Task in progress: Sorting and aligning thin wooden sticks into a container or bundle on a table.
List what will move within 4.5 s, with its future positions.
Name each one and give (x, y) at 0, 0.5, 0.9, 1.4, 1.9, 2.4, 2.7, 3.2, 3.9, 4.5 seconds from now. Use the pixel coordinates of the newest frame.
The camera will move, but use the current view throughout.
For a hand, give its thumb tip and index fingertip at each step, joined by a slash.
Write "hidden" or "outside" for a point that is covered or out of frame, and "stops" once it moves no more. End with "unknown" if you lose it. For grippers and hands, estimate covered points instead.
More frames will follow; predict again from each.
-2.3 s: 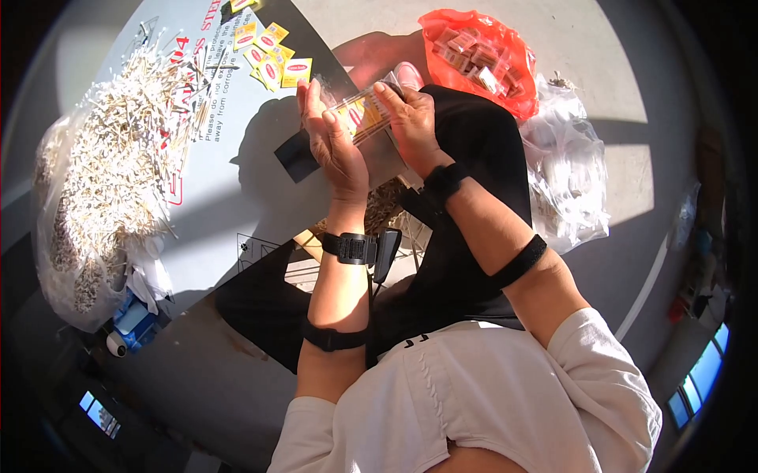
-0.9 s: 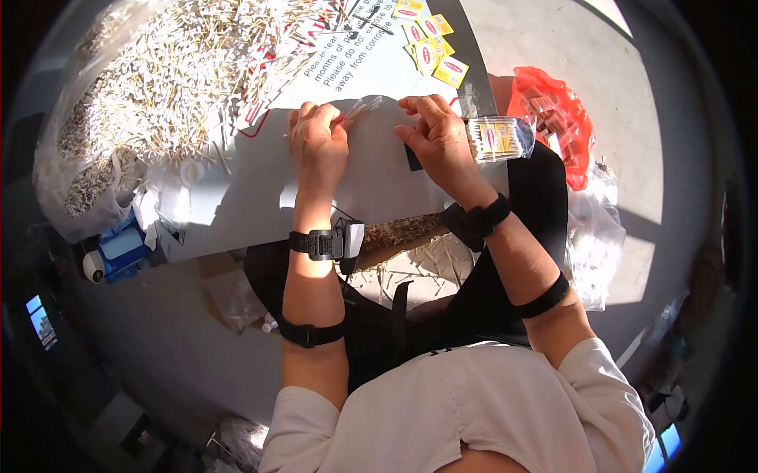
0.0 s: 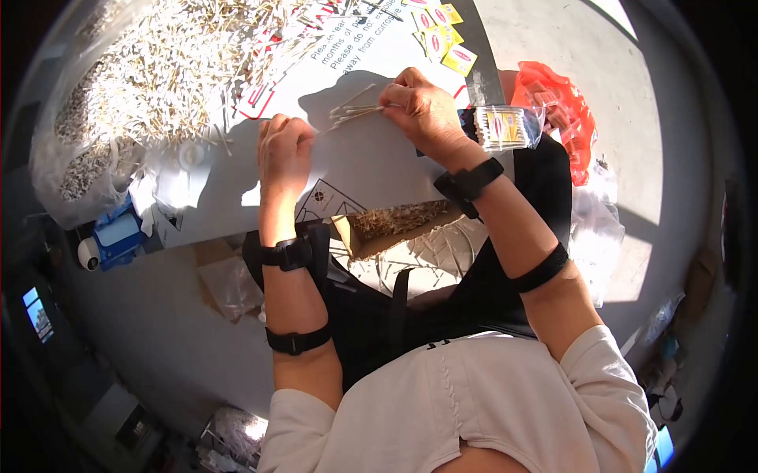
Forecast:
row of wooden cotton swabs: (356, 110) (373, 115) (383, 123) (375, 124) (377, 124) (379, 118) (376, 121) (382, 127) (384, 138) (384, 138)
left hand: (302, 140)/(303, 136) (346, 106)/(350, 102) (363, 127)/(358, 110) (352, 128)/(338, 100) (353, 121)/(351, 116) (359, 128)/(355, 126) (353, 120)/(349, 120) (363, 110)/(358, 93) (279, 85)/(265, 70) (324, 95)/(319, 72)
right hand: (388, 112)/(386, 104) (401, 128)/(397, 120) (409, 113)/(408, 86) (412, 100)/(406, 75) (395, 111)/(393, 106) (389, 97)/(393, 96) (389, 99)/(390, 98) (392, 103)/(381, 85) (414, 116)/(406, 99) (389, 104)/(390, 77)

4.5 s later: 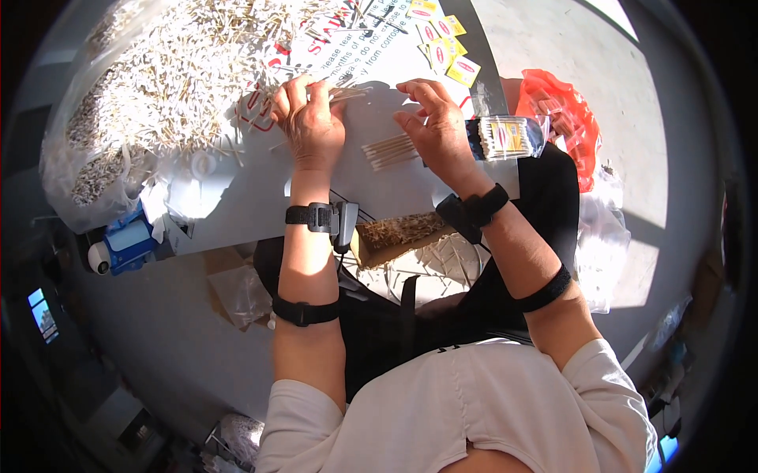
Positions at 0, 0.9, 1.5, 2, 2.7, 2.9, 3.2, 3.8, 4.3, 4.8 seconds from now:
small bunch of wooden cotton swabs: (346, 93) (377, 104) (372, 103) (377, 100) (390, 116) (391, 111) (391, 110) (393, 118) hidden hidden
left hand: (339, 105)/(334, 84) (325, 94)/(315, 67) (381, 166)/(380, 161) (366, 134)/(365, 121) (366, 124)/(371, 115) (366, 128)/(371, 120) (368, 129)/(371, 126) (366, 121)/(372, 114) (375, 140)/(375, 132) (369, 134)/(370, 128)
right hand: (401, 115)/(403, 89) (398, 100)/(395, 96) (391, 105)/(397, 101) (397, 97)/(401, 94) (412, 115)/(412, 109) (414, 118)/(416, 113) (415, 120)/(416, 118) (423, 110)/(415, 98) (410, 126)/(406, 121) (405, 115)/(406, 111)

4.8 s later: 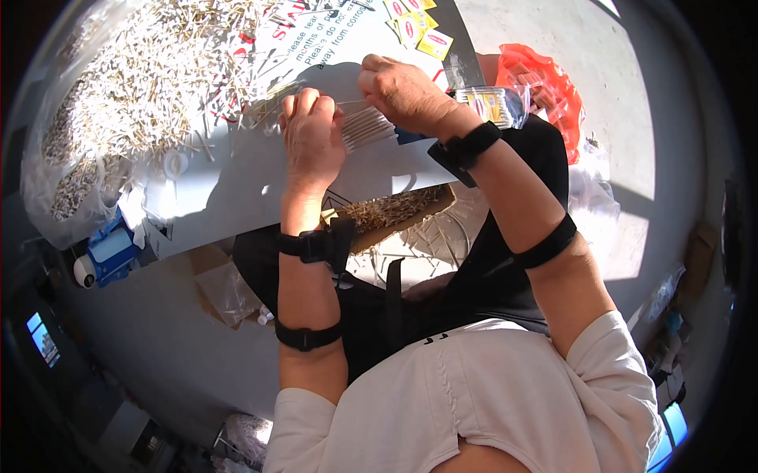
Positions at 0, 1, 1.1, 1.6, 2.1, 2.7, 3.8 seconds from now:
row of wooden cotton swabs: (365, 128) (368, 128) (371, 127) (381, 130) (372, 129) stops
left hand: (334, 118)/(333, 112) (332, 101)/(321, 78) (332, 99)/(323, 77) (387, 138)/(359, 90) (304, 129)/(292, 116) (335, 107)/(337, 106) (333, 120)/(309, 91)
right hand: (369, 94)/(370, 90) (385, 93)/(375, 72) (390, 90)/(381, 68) (417, 88)/(403, 69) (419, 93)/(405, 76) (416, 91)/(402, 76) (411, 90)/(400, 73)

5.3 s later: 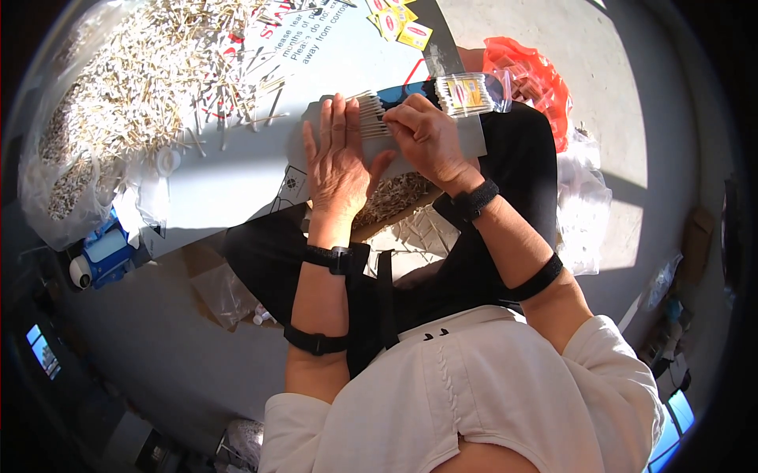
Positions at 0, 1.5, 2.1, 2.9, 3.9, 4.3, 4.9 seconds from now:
row of wooden cotton swabs: (366, 116) (367, 116) (366, 117) (367, 117) (364, 116) (377, 111) (405, 103)
left hand: (390, 152)/(351, 100) (390, 151)/(349, 100) (391, 150)/(349, 99) (391, 152)/(350, 101) (346, 110)/(315, 85) (346, 95)/(333, 75) (403, 104)/(371, 68)
right hand: (390, 123)/(389, 120) (393, 126)/(391, 119) (389, 120)/(385, 110) (386, 115)/(381, 104) (387, 92)/(382, 68) (396, 83)/(388, 61) (418, 95)/(413, 61)

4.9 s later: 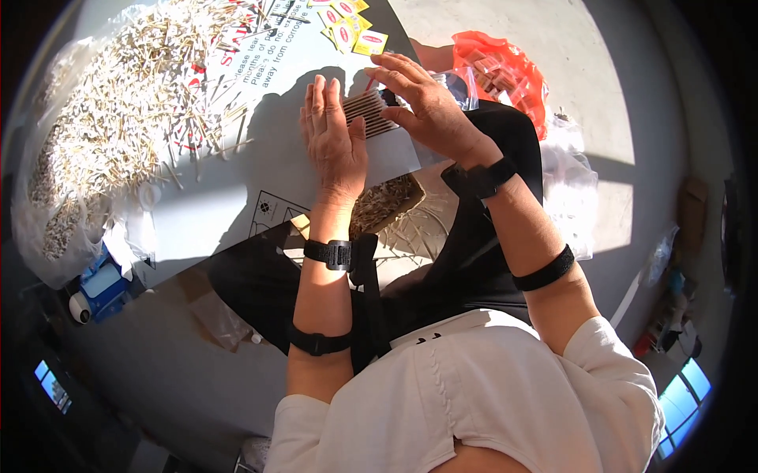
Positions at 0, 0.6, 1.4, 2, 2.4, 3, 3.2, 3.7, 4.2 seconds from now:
clear cotton swab packet with yellow label: (444, 90) (422, 98) (419, 97) (426, 97) stops
row of wooden cotton swabs: (366, 115) (376, 114) (401, 106) (396, 104) hidden hidden hidden hidden hidden
single wooden cotton swab: hidden hidden hidden hidden hidden hidden hidden (299, 146) (310, 159)
few wooden cotton swabs: hidden hidden hidden hidden hidden hidden hidden (249, 117) (300, 111)
left hand: (365, 116)/(330, 83) (392, 139)/(359, 93) (422, 129)/(390, 82) (365, 87)/(343, 65) (388, 79)/(372, 56) (251, 151)/(242, 144) (247, 147)/(242, 143) (267, 136)/(256, 124) (282, 116)/(283, 117)
right hand: (380, 104)/(371, 70) (419, 109)/(418, 67) (418, 108)/(414, 71) (445, 73)/(439, 61) (444, 76)/(435, 67) (450, 77)/(451, 69) (358, 121)/(361, 112) (325, 138)/(319, 125) (333, 145)/(334, 142)

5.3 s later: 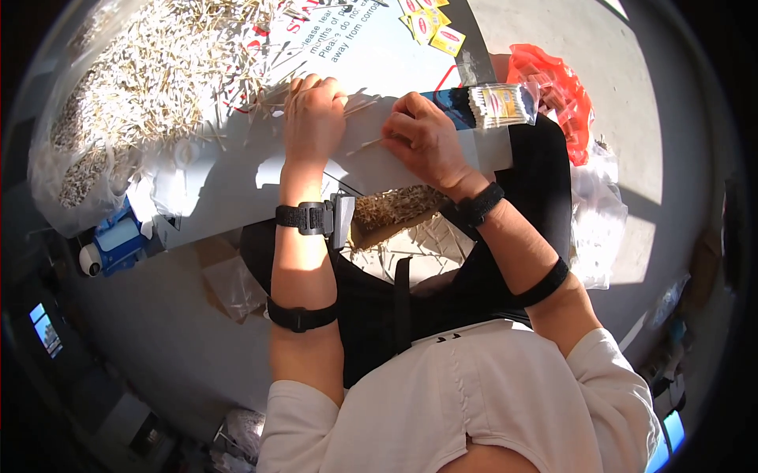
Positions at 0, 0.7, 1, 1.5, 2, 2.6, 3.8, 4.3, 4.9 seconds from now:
single wooden cotton swab: (366, 147) (382, 140) stops
few wooden cotton swabs: (359, 105) (356, 112) (358, 113) (366, 113) (370, 113) (378, 120) (373, 117) stops
single wooden cotton swab: hidden hidden hidden hidden hidden hidden (215, 134) (382, 184) hidden
left hand: (332, 94)/(333, 92) (336, 117)/(332, 111) (340, 122)/(334, 113) (328, 99)/(321, 79) (319, 123)/(312, 106) (349, 118)/(346, 107) (257, 123)/(256, 126) (344, 176)/(335, 170) (296, 96)/(296, 97)
right hand: (393, 139)/(394, 133) (375, 98)/(375, 96) (388, 106)/(390, 104) (392, 90)/(382, 71) (427, 92)/(420, 75) (423, 93)/(410, 80) (393, 95)/(388, 81) stops

